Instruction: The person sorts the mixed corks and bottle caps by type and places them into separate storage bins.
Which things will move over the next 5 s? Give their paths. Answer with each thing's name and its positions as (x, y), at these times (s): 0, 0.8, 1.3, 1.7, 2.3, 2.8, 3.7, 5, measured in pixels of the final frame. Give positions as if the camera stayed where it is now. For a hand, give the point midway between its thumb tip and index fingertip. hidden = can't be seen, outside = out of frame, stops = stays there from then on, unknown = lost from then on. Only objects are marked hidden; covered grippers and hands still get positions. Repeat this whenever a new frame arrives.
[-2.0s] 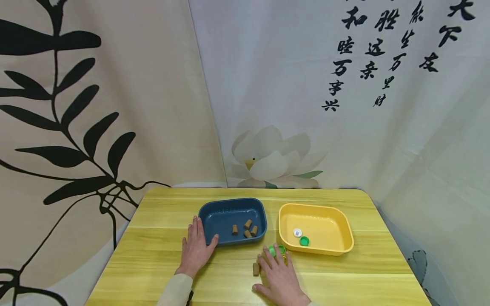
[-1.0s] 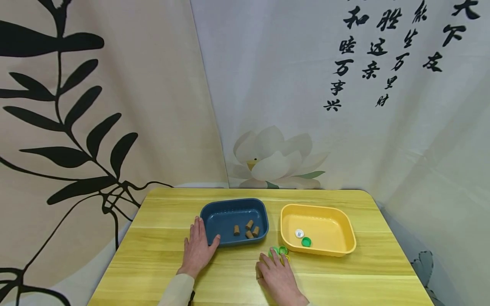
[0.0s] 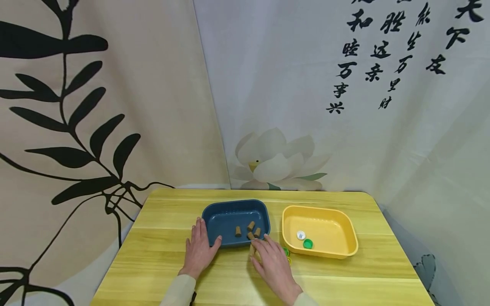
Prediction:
brown cork: (252, 250) (244, 230) stops
right hand: (247, 250) (238, 230) (236, 226) (237, 225) (241, 228) (254, 235) (326, 241) (343, 230)

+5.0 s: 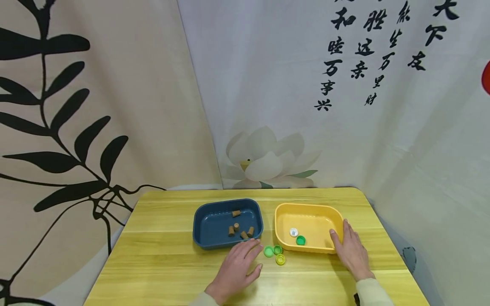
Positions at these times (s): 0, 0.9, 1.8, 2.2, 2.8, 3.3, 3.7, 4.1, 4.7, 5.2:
light green bottle cap: (269, 251) (268, 250) (272, 254) (273, 256) (286, 240) (292, 232) (291, 235) (287, 239) stops
left hand: (258, 254) (271, 255) (260, 257) (269, 255) (283, 239) (287, 231) (288, 231) (293, 239) (287, 262) (286, 271)

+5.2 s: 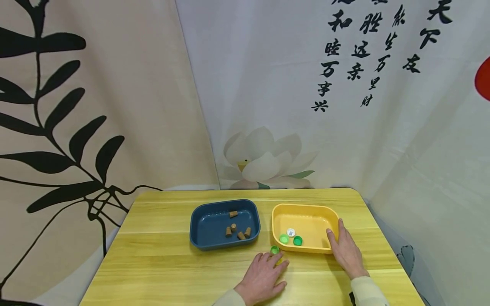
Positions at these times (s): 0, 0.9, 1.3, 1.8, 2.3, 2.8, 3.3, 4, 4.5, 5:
yellow bottle cap: (279, 261) (268, 266) (264, 270) (263, 274) (263, 276) (267, 272) (280, 251) (288, 226) (285, 225) (281, 219)
left hand: (283, 271) (271, 278) (264, 278) (264, 272) (259, 276) (263, 271) (276, 249) (285, 226) (282, 223) (284, 235)

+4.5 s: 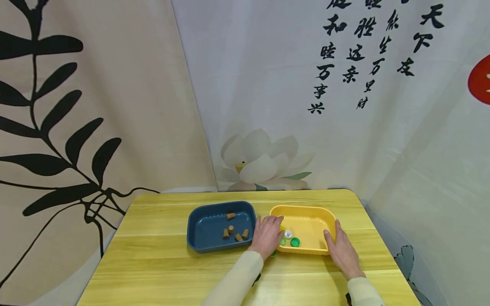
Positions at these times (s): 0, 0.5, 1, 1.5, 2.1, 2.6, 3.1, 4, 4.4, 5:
green bottle cap: (273, 253) (273, 253) (273, 253) (273, 253) (266, 259) (260, 262) (261, 264) (263, 268) (263, 270) (268, 262)
left hand: (279, 224) (282, 236) (275, 255) (269, 263) (264, 270) (256, 270) (258, 267) (261, 268) (258, 269) (264, 261)

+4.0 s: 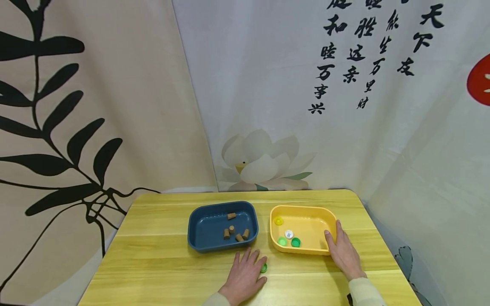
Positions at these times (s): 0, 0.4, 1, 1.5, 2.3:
green bottle cap: (263, 268) (263, 270) (268, 262) (275, 244) (279, 232)
left hand: (261, 268) (258, 269) (265, 261) (271, 243) (274, 232)

